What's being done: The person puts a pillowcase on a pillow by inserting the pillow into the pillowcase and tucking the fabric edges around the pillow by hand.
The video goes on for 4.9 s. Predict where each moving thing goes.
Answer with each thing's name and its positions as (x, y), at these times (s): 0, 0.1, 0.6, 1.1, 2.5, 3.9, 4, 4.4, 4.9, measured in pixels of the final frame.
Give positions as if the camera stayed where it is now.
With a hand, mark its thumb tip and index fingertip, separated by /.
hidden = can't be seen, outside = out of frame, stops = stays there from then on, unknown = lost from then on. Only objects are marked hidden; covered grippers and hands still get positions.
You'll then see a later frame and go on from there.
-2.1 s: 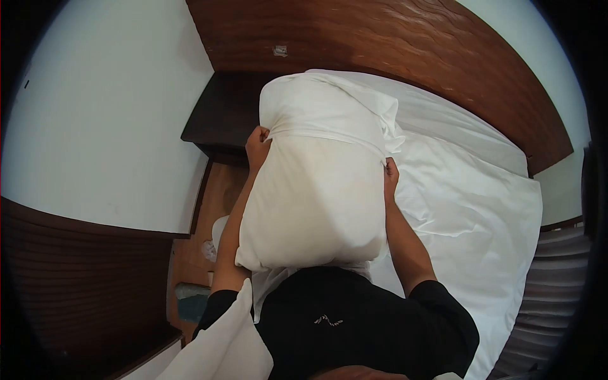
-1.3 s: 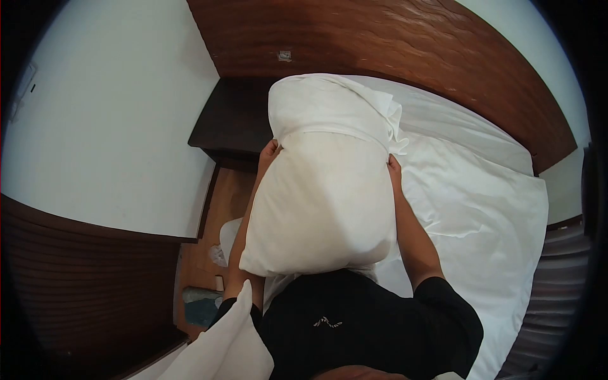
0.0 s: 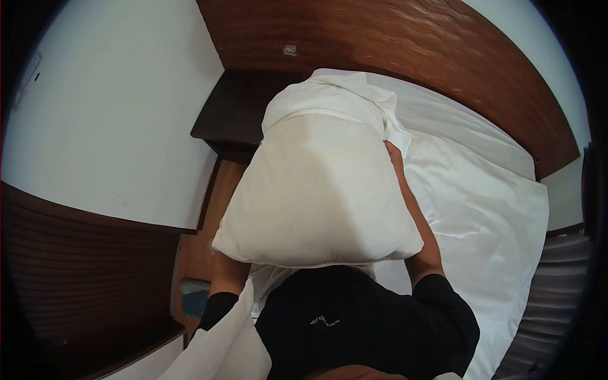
cream pillow: (321, 173) (320, 169) (346, 173) (362, 163) (358, 155) (361, 170) (355, 170) (337, 176) (344, 181)
white pillowcase: (333, 98) (330, 94) (355, 63) (348, 55) (328, 62) (357, 95) (355, 98) (353, 97) (350, 95)
left hand: (286, 145)/(286, 142) (288, 138)/(289, 135) (335, 82)/(336, 71) (364, 93)/(370, 77) (357, 103)/(351, 101) (333, 114)/(317, 117) (332, 121)/(317, 122) (340, 129)/(330, 127) (349, 133)/(349, 125)
right hand: (369, 155)/(374, 153) (373, 156)/(374, 151) (381, 124)/(394, 94) (380, 105)/(397, 93) (373, 94)/(379, 86) (396, 153)/(403, 144) (394, 161)/(397, 143) (346, 141)/(360, 131) (347, 135)/(341, 123)

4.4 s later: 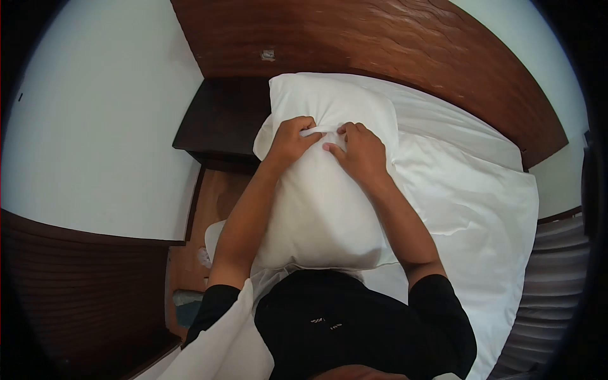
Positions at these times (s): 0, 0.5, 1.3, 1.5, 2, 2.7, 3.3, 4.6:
cream pillow: (321, 185) (328, 190) (316, 179) (311, 178) (310, 184) (313, 171) (317, 163) (304, 181)
white pillowcase: (334, 103) (331, 100) (317, 95) (316, 93) (323, 91) (298, 97) (307, 92) (324, 95)
left hand: (322, 136)/(311, 135) (331, 141)/(331, 132) (284, 146)/(286, 138) (288, 148)/(288, 136) (305, 137)/(305, 136) (279, 161)/(264, 161) (281, 134)/(275, 116) (341, 175)/(341, 144)
right hand: (328, 149)/(343, 138) (329, 142)/(323, 129) (357, 140)/(359, 136) (334, 144)/(342, 137) (310, 143)/(321, 134) (344, 131)/(345, 122) (365, 133)/(362, 132) (341, 137)/(344, 128)

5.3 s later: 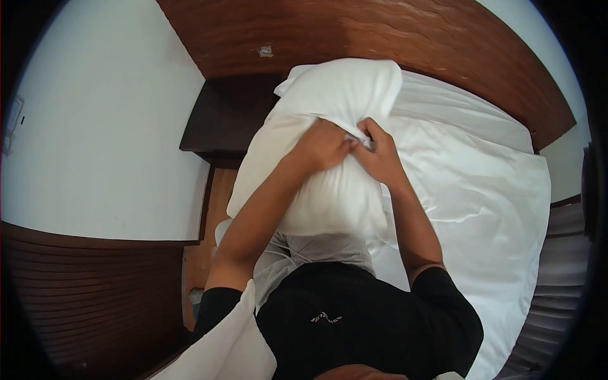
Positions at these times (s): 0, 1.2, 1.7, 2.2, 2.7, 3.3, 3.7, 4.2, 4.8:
cream pillow: (318, 176) (304, 183) (284, 180) (305, 189) (307, 172) (308, 180) (312, 185) (318, 166) (316, 159)
white pillowcase: (342, 92) (345, 103) (336, 116) (336, 108) (342, 106) (346, 105) (325, 102) (317, 102) (315, 99)
left hand: (353, 147)/(358, 128) (350, 183)/(350, 162) (347, 163)/(340, 152) (315, 165)/(321, 154) (282, 140)/(285, 133) (300, 132)/(309, 125) (278, 154)/(287, 150) (259, 166)/(258, 163) (331, 216)/(330, 179)
right hand: (355, 147)/(361, 137) (329, 132)/(336, 129) (301, 162)/(310, 159) (329, 158)/(342, 150) (335, 163)/(345, 151) (276, 189)/(291, 149) (290, 153)/(295, 135) (384, 144)/(382, 142) (356, 140)/(355, 135)

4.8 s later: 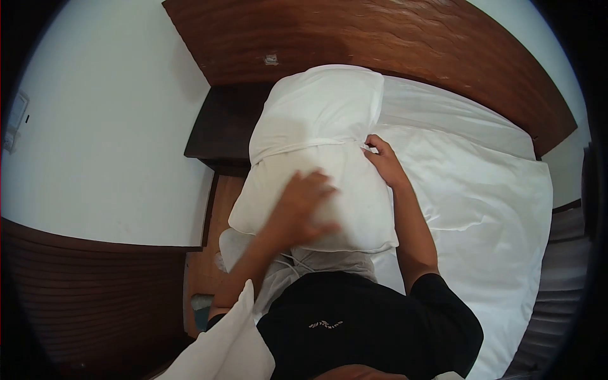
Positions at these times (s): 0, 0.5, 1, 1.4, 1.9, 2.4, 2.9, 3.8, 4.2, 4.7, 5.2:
cream pillow: (321, 169) (310, 178) (365, 165) (345, 187) (340, 168) (343, 168) (334, 184) (320, 190) (309, 187) (314, 205) (317, 208)
white pillowcase: (321, 109) (336, 107) (400, 90) (396, 85) (351, 100) (351, 101) (338, 116) (308, 126) (299, 111) (287, 116) (290, 120)
left hand: (337, 227)/(336, 190) (358, 201)/(351, 158) (380, 181)/(358, 119) (308, 162)/(321, 140) (276, 158)/(288, 155) (312, 138)/(313, 130) (295, 160)/(287, 159) (259, 186)/(254, 190) (267, 175)/(259, 169) (303, 176)/(298, 169) (312, 175)/(311, 168)
right hand: (361, 151)/(361, 145) (356, 164)/(360, 165) (380, 135)/(376, 130) (303, 139)/(309, 135) (380, 139)/(379, 138) (389, 146)/(391, 147) (362, 172)/(367, 161) (377, 183)/(371, 171) (337, 175)/(333, 156) (327, 180)/(326, 166) (343, 174)/(347, 169)

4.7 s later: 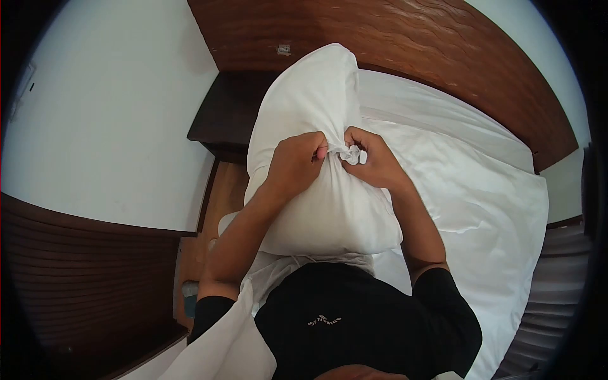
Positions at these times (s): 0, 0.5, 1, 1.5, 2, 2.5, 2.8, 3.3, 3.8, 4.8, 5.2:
cream pillow: (328, 190) (331, 193) (316, 183) (318, 179) (329, 183) (315, 157) (322, 191) (297, 171) (302, 174) (300, 182) (296, 197)
white pillowcase: (309, 100) (313, 104) (314, 113) (318, 113) (321, 117) (311, 92) (311, 127) (294, 108) (298, 111) (302, 121) (299, 119)
left hand: (319, 160)/(315, 153) (329, 159)/(331, 151) (250, 169)/(246, 167) (245, 181)/(254, 175) (280, 187)/(280, 176) (252, 138)/(247, 138) (270, 207)/(268, 191) (233, 157)/(226, 167) (251, 164)/(253, 153) (279, 161)/(274, 155) (308, 161)/(304, 156)
right hand: (342, 166)/(343, 152) (358, 161)/(364, 157) (359, 184)/(360, 155) (373, 167)/(381, 162) (391, 182)/(388, 166) (383, 152)/(393, 158) (383, 188)/(382, 180) (352, 178)/(360, 177) (361, 168)/(365, 150) (294, 225)/(307, 170) (287, 231)/(299, 167)

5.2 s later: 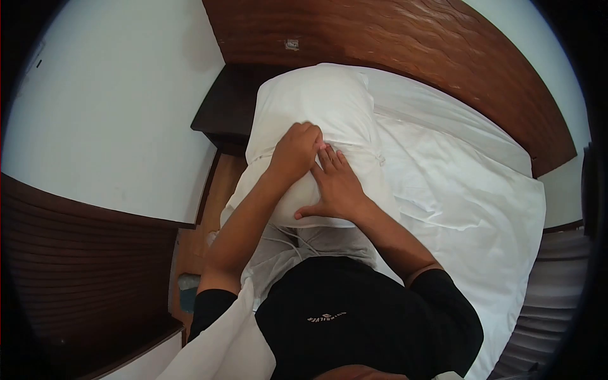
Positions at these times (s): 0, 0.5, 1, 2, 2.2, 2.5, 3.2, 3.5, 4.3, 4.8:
cream pillow: (309, 180) (306, 177) (284, 165) (292, 172) (287, 167) (288, 163) (305, 168) (321, 164) (315, 167) (293, 160)
left hand: (323, 146)/(319, 140) (318, 134)/(314, 130) (337, 170)/(335, 167) (264, 148)/(268, 151) (269, 158)/(270, 154) (280, 153)/(279, 152) (284, 153)/(276, 155) (258, 158)/(257, 159) (303, 199)/(309, 173) (338, 170)/(342, 150)

